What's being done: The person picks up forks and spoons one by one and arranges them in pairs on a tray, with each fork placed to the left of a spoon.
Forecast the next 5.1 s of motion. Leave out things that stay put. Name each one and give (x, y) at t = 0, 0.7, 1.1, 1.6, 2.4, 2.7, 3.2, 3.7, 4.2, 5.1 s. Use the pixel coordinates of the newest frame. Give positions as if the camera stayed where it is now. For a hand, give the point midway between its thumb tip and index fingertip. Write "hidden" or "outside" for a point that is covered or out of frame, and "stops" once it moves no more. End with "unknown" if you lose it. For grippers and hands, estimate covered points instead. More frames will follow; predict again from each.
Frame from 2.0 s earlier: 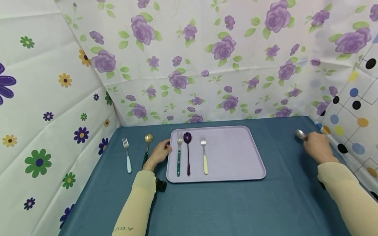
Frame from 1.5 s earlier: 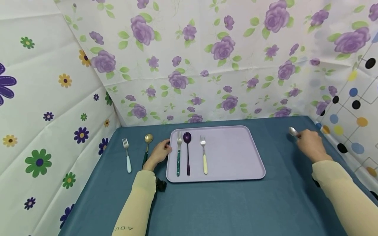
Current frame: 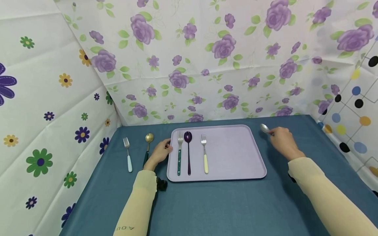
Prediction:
silver spoon with ornate handle: (272, 134) (261, 137) (254, 137) (246, 139) (233, 141) (227, 143) (220, 145) (219, 147) (216, 150) (213, 153)
right hand: (266, 133) (256, 135) (248, 136) (240, 138) (228, 140) (223, 141) (217, 143) (215, 146) (212, 146) (208, 148)

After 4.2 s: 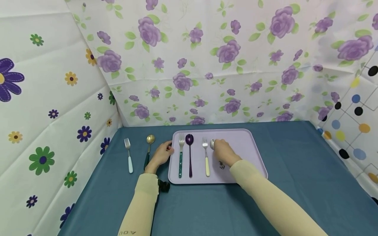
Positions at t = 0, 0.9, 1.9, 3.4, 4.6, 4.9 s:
right hand: (213, 149) (210, 151) (210, 151) (232, 141) (249, 139) (250, 140)

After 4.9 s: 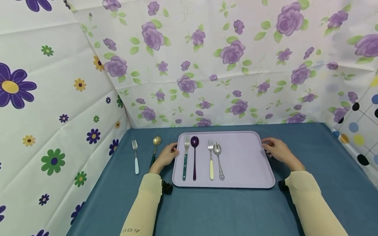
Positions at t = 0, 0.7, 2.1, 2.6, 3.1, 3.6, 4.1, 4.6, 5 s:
left hand: (176, 146) (176, 146) (163, 140) (159, 139) (149, 139) (139, 144) (135, 147) (135, 151) (136, 153)

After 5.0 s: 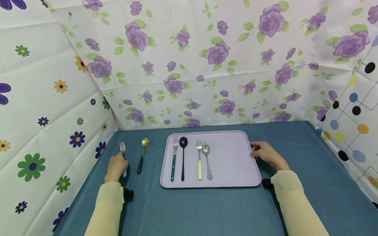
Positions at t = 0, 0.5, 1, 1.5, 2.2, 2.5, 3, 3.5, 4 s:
fork with light blue handle: (123, 159) (123, 160) (124, 160) (128, 156) (134, 150) (137, 149) (146, 149) (151, 148) (160, 145)
left hand: (124, 155) (124, 156) (123, 157) (126, 150) (133, 146) (136, 145) (146, 145) (152, 142) (158, 140)

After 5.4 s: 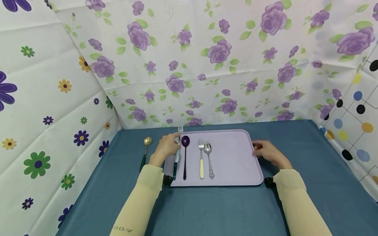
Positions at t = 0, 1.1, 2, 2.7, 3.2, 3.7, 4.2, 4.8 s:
fork with light blue handle: (179, 144) (192, 145) (204, 145) (213, 144) (219, 148) (223, 152) (227, 155) (228, 156)
left hand: (178, 139) (191, 142) (202, 142) (212, 141) (218, 149) (221, 154) (224, 157) (226, 159)

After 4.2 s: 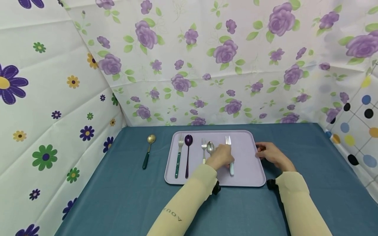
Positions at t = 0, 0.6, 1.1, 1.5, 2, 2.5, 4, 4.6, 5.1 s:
left hand: (227, 157) (229, 159) (229, 159) (228, 154) (216, 140) (202, 138) (170, 138) (161, 139) (157, 141)

